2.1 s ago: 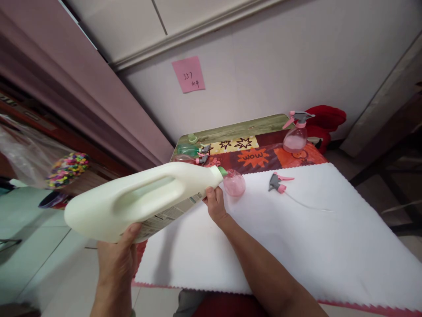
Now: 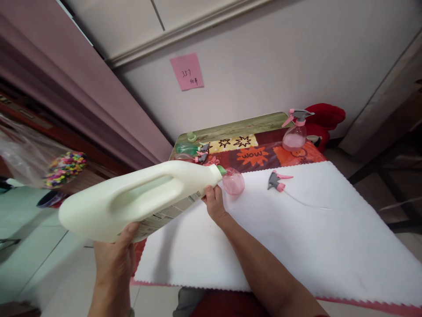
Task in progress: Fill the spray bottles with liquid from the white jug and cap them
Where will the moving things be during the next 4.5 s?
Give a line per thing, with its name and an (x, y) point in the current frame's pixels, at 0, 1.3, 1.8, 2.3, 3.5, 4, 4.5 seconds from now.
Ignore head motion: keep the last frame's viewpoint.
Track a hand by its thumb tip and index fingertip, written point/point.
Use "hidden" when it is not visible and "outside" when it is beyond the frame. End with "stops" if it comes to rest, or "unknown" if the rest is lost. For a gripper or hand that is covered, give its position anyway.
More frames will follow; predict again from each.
white jug with green spout: (142, 201) (142, 200) (142, 201) (142, 200) (157, 198) (157, 185) (158, 187)
left hand: (143, 217)/(125, 202) (142, 216)/(126, 205) (142, 217)/(125, 203) (144, 216)/(127, 204) (144, 215)/(137, 201) (112, 223)/(141, 195) (127, 227)/(133, 222)
right hand: (204, 186)/(199, 191) (204, 186)/(199, 192) (205, 186)/(199, 190) (204, 186)/(199, 191) (204, 185)/(202, 183) (143, 208)/(157, 180) (143, 202)/(158, 175)

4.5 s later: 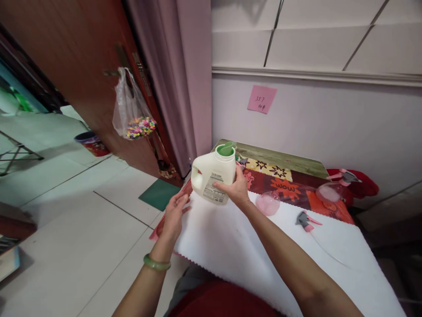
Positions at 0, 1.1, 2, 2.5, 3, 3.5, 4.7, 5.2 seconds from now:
white jug with green spout: (214, 176) (206, 175) stops
pink translucent bottle: (268, 203) (266, 199) (258, 203) (257, 205) (258, 206) stops
grey and pink spray head with tube: (305, 221) (305, 217) (382, 177) (345, 176) (334, 178) (286, 189) (284, 190) (286, 192)
left hand: (188, 195)/(185, 193) (271, 213)/(255, 188) (255, 200)/(261, 202) (248, 196)/(258, 199) (250, 197)/(260, 201) (250, 197)/(262, 202) (249, 196)/(264, 205) (257, 208)/(264, 202)
right hand: (213, 184)/(227, 168) (313, 223)/(316, 223) (396, 177)/(371, 178) (340, 176)/(332, 182) (325, 179)/(318, 180) (282, 194)/(277, 190) (283, 195)/(276, 192) (281, 195)/(279, 195)

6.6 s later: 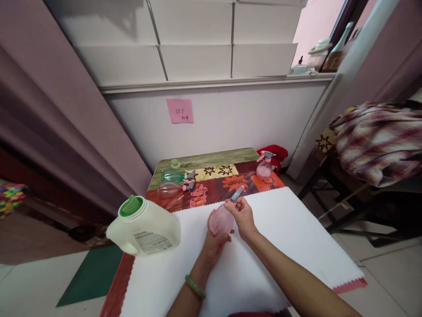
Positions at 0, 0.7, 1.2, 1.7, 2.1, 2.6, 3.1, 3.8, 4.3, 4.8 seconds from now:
left hand: (225, 230)/(219, 211) (219, 225)/(218, 210) (224, 231)/(223, 217) (210, 220)/(222, 218) (215, 224)/(221, 216) (223, 228)/(217, 213) (219, 227)/(220, 212) (213, 222)/(219, 212) (217, 224)/(219, 214) (216, 225)/(219, 213)
right hand: (226, 203)/(236, 206) (228, 201)/(233, 201) (228, 203)/(226, 201) (231, 202)/(227, 199) (231, 203)/(226, 200) (227, 205)/(234, 203) (231, 201)/(233, 198) (224, 207)/(232, 204) (228, 206)/(232, 201) (231, 202)/(226, 200)

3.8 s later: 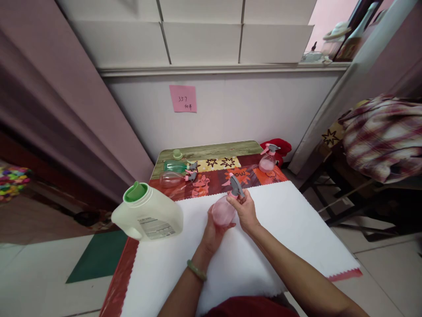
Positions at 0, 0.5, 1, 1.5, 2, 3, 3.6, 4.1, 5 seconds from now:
pink translucent bottle: (224, 211) (226, 211) (224, 213) (223, 216) (225, 217) (223, 214) (226, 223) (221, 222) (219, 216)
grey and pink spray head with tube: (235, 186) (240, 187) (235, 185) (234, 187) (234, 187) (234, 188) (239, 202) (234, 206) (219, 194)
left hand: (215, 211)/(221, 202) (219, 213)/(220, 205) (218, 214)/(221, 204) (209, 209)/(231, 218) (216, 215)/(228, 211) (214, 211)/(225, 207) (213, 211)/(236, 233) (212, 209)/(224, 211) (221, 211)/(226, 205)
right hand: (227, 197)/(235, 195) (231, 197)/(235, 192) (234, 192)/(229, 191) (231, 192)/(223, 191) (225, 194)/(228, 197) (225, 195)/(228, 195) (231, 215)/(224, 197) (216, 207)/(222, 212) (217, 236)/(224, 203)

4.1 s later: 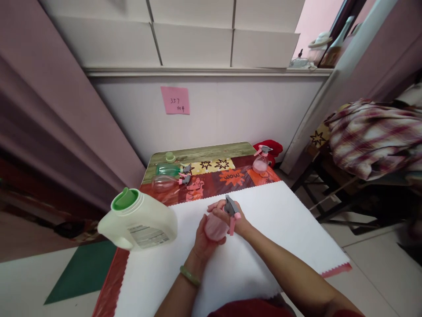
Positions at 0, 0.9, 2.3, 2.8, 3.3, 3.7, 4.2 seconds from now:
pink translucent bottle: (217, 225) (215, 220) (272, 177) stops
grey and pink spray head with tube: (230, 209) (214, 196) (277, 163) stops
pink translucent bottle: (164, 184) (164, 184) (164, 184) (164, 184) (191, 194) (227, 209) (209, 260)
grey and pink spray head with tube: (185, 180) (185, 180) (185, 180) (185, 180) (199, 178) (216, 175) (250, 216)
left hand: (208, 213)/(220, 214) (217, 214)/(221, 208) (206, 205)/(202, 196) (191, 177)/(186, 172) unknown
right hand: (211, 211)/(217, 216) (213, 240)/(219, 206) unknown

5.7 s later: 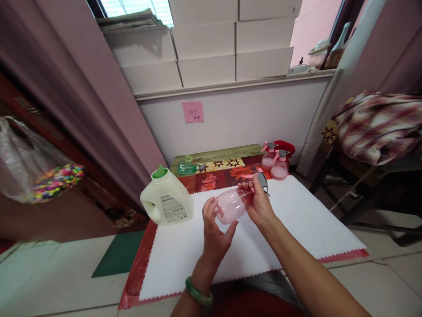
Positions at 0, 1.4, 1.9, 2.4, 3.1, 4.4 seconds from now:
white jug with green spout: (167, 199) (167, 199) (167, 199) (167, 199) (167, 199) (183, 200)
pink translucent bottle: (230, 205) (216, 212) (218, 197) (219, 192) (221, 186) (221, 186)
grey and pink spray head with tube: (260, 182) (290, 152) (271, 179) (280, 187) (270, 188) (270, 188)
left hand: (235, 222)/(216, 202) (220, 226)/(213, 214) (222, 208)/(210, 200) unknown
right hand: (255, 173)/(251, 185) (284, 151)/(280, 162) (273, 185)/(273, 184) (285, 193)/(288, 186) (217, 208)/(222, 184) (189, 187)/(196, 178)

